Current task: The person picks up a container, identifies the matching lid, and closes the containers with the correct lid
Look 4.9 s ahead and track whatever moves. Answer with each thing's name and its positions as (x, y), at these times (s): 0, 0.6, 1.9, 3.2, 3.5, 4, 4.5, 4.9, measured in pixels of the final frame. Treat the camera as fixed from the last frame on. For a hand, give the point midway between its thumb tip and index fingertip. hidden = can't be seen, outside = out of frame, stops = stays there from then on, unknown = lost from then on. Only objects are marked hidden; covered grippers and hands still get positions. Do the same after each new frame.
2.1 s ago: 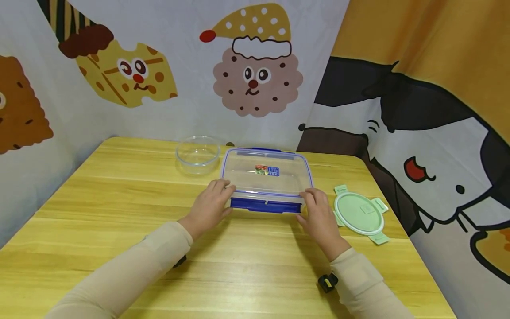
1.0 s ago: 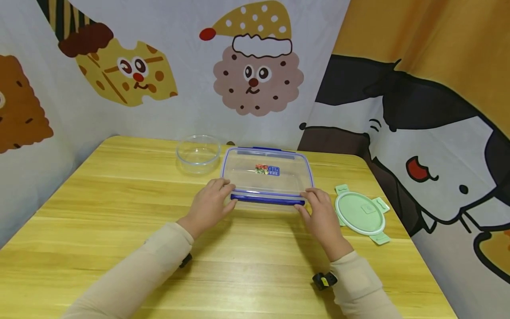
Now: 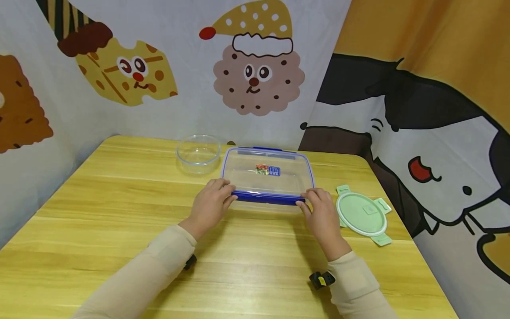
clear rectangular container with blue-clip lid: (268, 176) (268, 177) (269, 176) (276, 173) (279, 171) (282, 165) (283, 160) (283, 157)
left hand: (237, 194) (231, 185) (223, 185) (233, 183) (236, 181) (240, 173) (243, 167) (245, 164)
right hand: (302, 200) (314, 190) (315, 195) (319, 191) (322, 188) (322, 181) (323, 174) (322, 171)

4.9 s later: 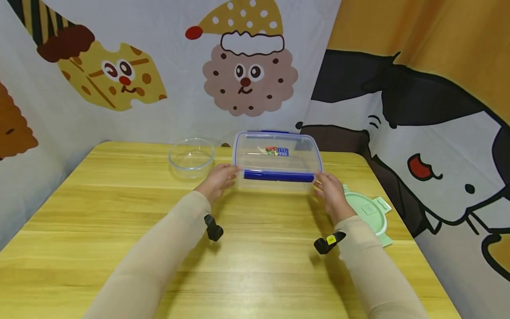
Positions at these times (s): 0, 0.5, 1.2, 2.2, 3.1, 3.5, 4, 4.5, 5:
left hand: (238, 168) (242, 166) (244, 165) (244, 165) (229, 172) (223, 173) (210, 165) (190, 160) (174, 157)

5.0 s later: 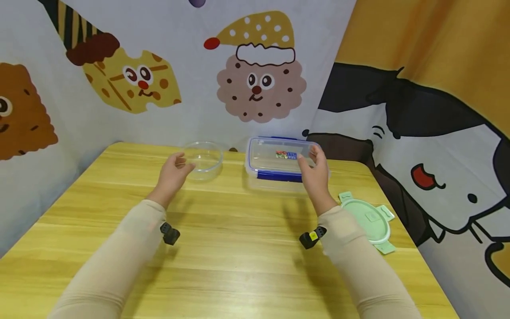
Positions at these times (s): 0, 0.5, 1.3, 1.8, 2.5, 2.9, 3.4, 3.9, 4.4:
left hand: (188, 157) (182, 156) (178, 157) (178, 158) (182, 161) (183, 163) (183, 164) stops
right hand: (307, 148) (284, 142) (250, 140) (232, 143) (225, 157) (225, 162) (224, 165) (221, 167) (220, 165)

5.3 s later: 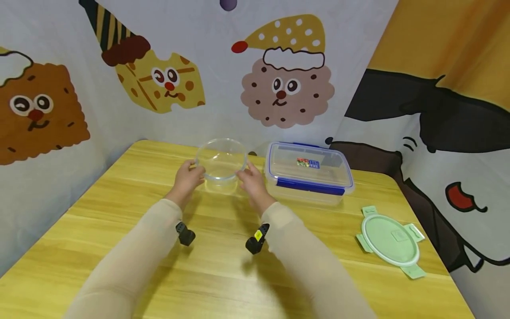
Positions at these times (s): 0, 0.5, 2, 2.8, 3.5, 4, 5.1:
round clear glass bowl: (222, 160) (226, 161) (262, 201) (267, 214) (268, 219) stops
left hand: (200, 164) (205, 167) (242, 209) (248, 224) (250, 228) (253, 226) (249, 217)
right hand: (243, 165) (249, 166) (287, 209) (294, 223) (293, 228) (295, 227) (331, 221)

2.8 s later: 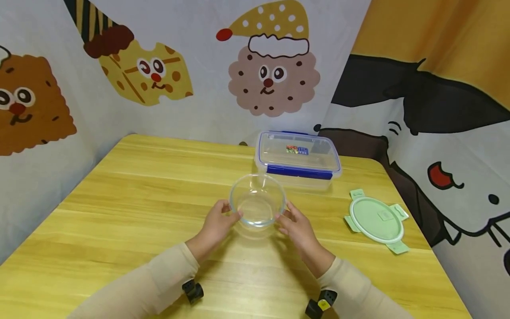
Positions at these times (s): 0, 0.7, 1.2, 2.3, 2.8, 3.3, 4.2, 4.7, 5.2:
right hand: (283, 208) (283, 213) (285, 213) (319, 205) (359, 202) (391, 208) (405, 202) (406, 205) (403, 207)

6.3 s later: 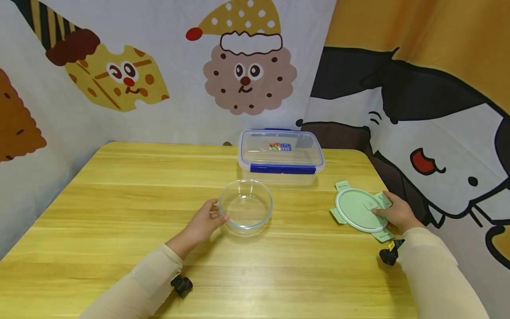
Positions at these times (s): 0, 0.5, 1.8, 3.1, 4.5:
round green lid with four tabs: (361, 210) (361, 211) (363, 212) (362, 212) (321, 186)
left hand: (223, 209) (224, 208) (224, 208) (223, 209) (217, 179)
right hand: (383, 202) (387, 203) (391, 202) (389, 196) (354, 169)

